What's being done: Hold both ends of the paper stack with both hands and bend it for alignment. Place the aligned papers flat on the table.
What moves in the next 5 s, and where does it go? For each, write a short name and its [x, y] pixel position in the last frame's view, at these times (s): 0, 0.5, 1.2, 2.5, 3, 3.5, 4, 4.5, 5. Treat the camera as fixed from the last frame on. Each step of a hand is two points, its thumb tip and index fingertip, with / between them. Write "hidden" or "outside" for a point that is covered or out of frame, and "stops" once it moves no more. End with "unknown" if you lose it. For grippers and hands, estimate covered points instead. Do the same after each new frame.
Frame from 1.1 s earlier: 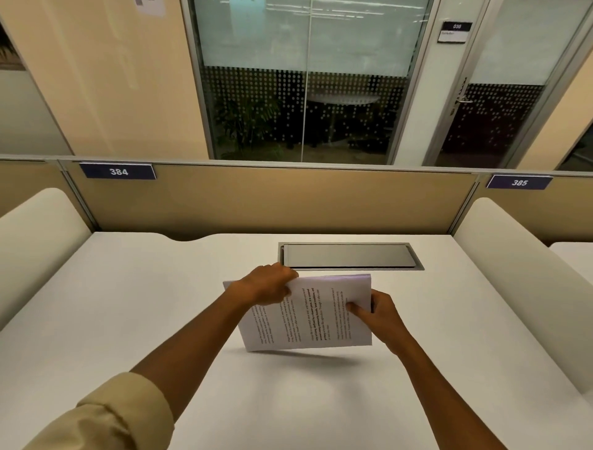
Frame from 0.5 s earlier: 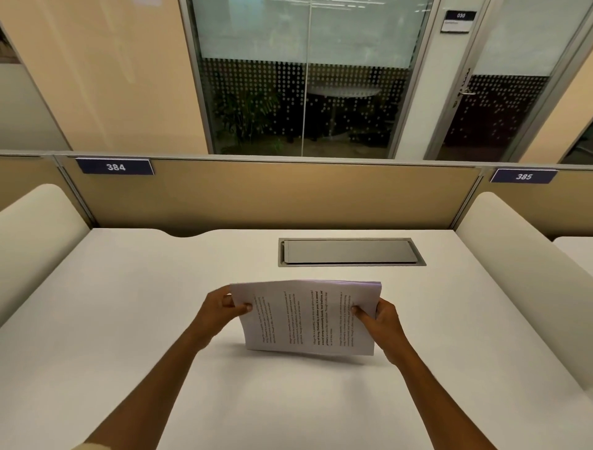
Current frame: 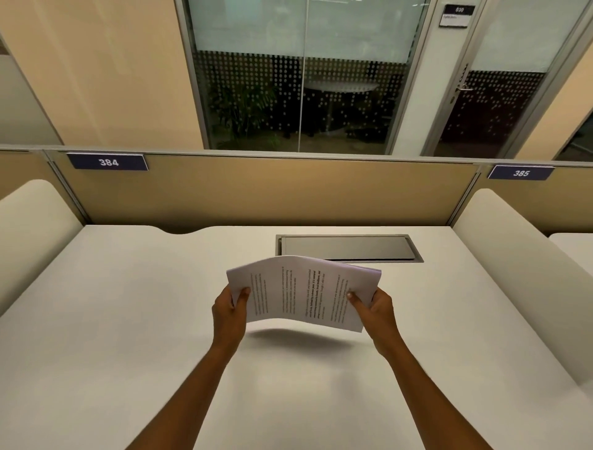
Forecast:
stack of printed white papers: [303, 291] [300, 308] [301, 313] [303, 321] [302, 331] [284, 339] [239, 329] [138, 308] [86, 287]
left hand: [245, 288]/[248, 285] [241, 317]/[243, 308] [237, 318]/[243, 314] [271, 340]/[274, 329] [275, 366]/[271, 358] [255, 374]/[250, 365] [204, 365]/[202, 356] [99, 337]/[103, 329] [49, 306]/[55, 303]
right hand: [348, 292]/[354, 284] [344, 317]/[347, 303] [346, 319]/[349, 307] [350, 346]/[350, 335] [348, 359]/[347, 350] [339, 357]/[332, 343] [294, 349]/[284, 347] [185, 334]/[179, 328] [121, 316]/[108, 313]

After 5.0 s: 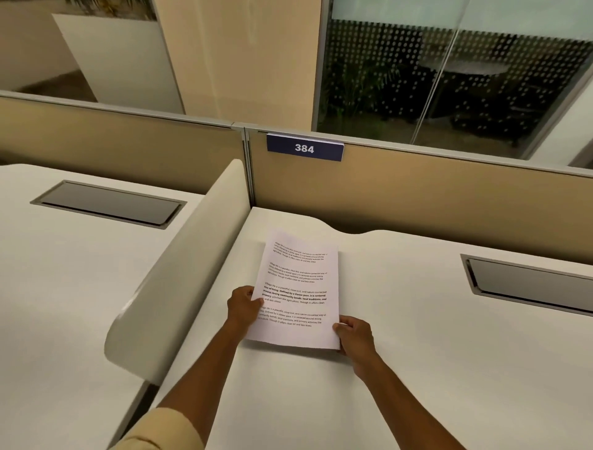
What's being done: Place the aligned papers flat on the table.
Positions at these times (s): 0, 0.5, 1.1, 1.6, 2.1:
stack of printed white papers: [296, 288] [273, 260] [268, 247] stops
left hand: [261, 300]/[262, 296] [237, 271]/[235, 264] [231, 258]/[238, 256] [237, 256]/[240, 254] [237, 252]/[238, 246]
right hand: [337, 330]/[327, 325] [305, 295]/[299, 295] [294, 277]/[300, 270] [291, 271]/[301, 265] [287, 269]/[301, 267]

